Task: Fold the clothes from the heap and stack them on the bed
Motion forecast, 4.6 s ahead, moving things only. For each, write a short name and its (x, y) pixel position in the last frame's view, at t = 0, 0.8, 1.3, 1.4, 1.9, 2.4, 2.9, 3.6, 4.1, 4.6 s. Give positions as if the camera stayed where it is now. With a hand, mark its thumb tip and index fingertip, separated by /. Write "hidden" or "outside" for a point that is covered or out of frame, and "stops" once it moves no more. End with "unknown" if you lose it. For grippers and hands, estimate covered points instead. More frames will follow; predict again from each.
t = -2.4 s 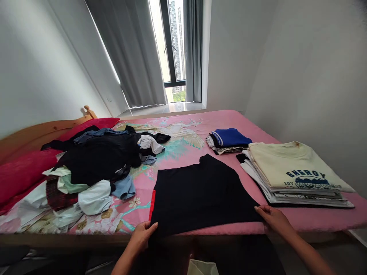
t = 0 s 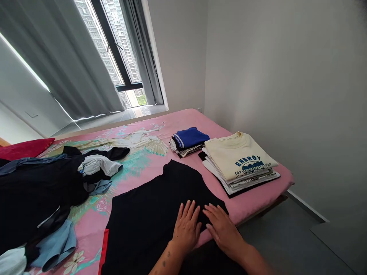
black T-shirt with red graphic: (161, 218) (167, 217) (168, 218) (168, 218) (167, 220) (162, 224) (162, 222) (164, 212) (161, 209) (161, 209)
left hand: (198, 221)/(201, 206) (148, 246)/(151, 230) outside outside outside outside (125, 264)/(129, 246) (141, 226)/(139, 210) (117, 205)/(121, 194) (118, 202)/(121, 200)
right hand: (211, 224)/(204, 213) (197, 212)/(192, 200) (197, 214)/(193, 203) (197, 214)/(193, 202) (197, 213)/(192, 202) (205, 206)/(203, 197) (190, 215)/(189, 204) (175, 205)/(175, 192) (177, 170)/(177, 163) unknown

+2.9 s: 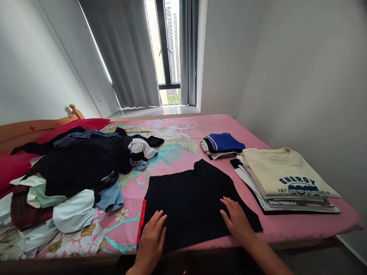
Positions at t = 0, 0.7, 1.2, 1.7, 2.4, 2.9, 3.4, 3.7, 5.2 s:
black T-shirt with red graphic: (194, 206) (193, 200) (188, 197) (188, 197) (196, 212) (195, 215) (195, 214) (193, 203) (195, 216)
left hand: (162, 228)/(165, 215) (173, 205)/(171, 191) (152, 181)/(155, 174) (153, 179)/(155, 178) (145, 211)/(151, 208) (144, 220)/(150, 216) (145, 197)/(148, 195) (147, 182)/(148, 182) (146, 229)/(149, 225)
right hand: (222, 210)/(220, 201) (204, 197)/(204, 186) (206, 168)/(207, 161) unknown

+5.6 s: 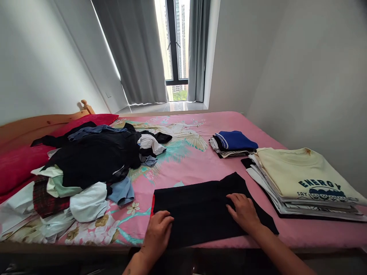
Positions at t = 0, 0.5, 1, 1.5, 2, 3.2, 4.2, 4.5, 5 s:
black T-shirt with red graphic: (205, 212) (201, 209) (208, 210) (205, 213) (206, 210) (208, 203) (212, 201) (211, 200) (209, 202)
left hand: (170, 224)/(175, 220) (240, 227)/(240, 213) (166, 222)/(171, 216) (152, 227)/(155, 225) (156, 221)/(161, 216) (241, 205)/(251, 200) (238, 181)/(237, 180) (241, 185)/(236, 182) (221, 184)/(224, 179)
right hand: (230, 204)/(227, 197) (248, 208)/(240, 198) (230, 209)/(223, 208) (226, 208)/(223, 209) (219, 206)/(216, 201) (242, 175)/(238, 174) (275, 217)/(271, 221) (273, 216)/(276, 226) (274, 216)/(276, 222)

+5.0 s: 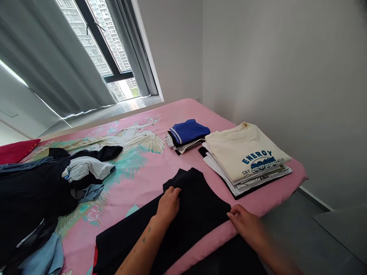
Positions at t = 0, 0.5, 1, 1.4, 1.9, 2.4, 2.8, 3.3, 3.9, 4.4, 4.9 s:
black T-shirt with red graphic: (163, 229) (164, 231) (158, 234) (159, 239) (158, 238) (154, 236) (162, 233) stops
right hand: (229, 211)/(232, 216) (180, 207)/(188, 189) (180, 214)/(179, 200) (190, 214)/(190, 197) (197, 211)/(196, 197) unknown

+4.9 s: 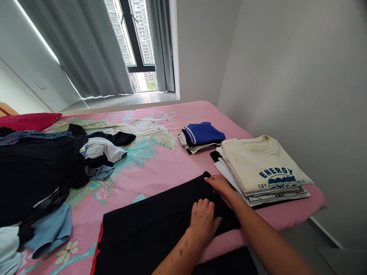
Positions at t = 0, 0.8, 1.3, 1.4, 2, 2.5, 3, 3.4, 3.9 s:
black T-shirt with red graphic: (166, 227) (167, 227) (166, 228) (166, 227) (168, 233) (167, 233) (174, 230) (172, 233) (168, 240)
left hand: (218, 218)/(214, 211) (214, 216)/(218, 216) (218, 229)/(221, 215) (221, 238)/(222, 216) (181, 252)/(190, 236) (185, 245)/(185, 222) (177, 256)/(177, 228) (107, 257)/(110, 237) (93, 274)/(90, 274)
right hand: (205, 177)/(208, 184) (206, 174)/(208, 179) (199, 182)/(199, 175) (196, 186)/(199, 175) (191, 202)/(189, 191) (186, 212)/(187, 193) (185, 219)/(187, 195) (181, 221)/(181, 200) outside/(118, 268)

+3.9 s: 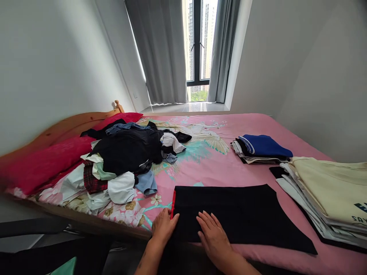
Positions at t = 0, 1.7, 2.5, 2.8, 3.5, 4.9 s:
black T-shirt with red graphic: (231, 216) (266, 205) (267, 205) (264, 206) stops
right hand: (201, 231)/(194, 216) (263, 199)/(242, 183) (310, 211)/(284, 197) (306, 211)/(281, 198) (330, 216)/(298, 202) (301, 227)/(304, 240)

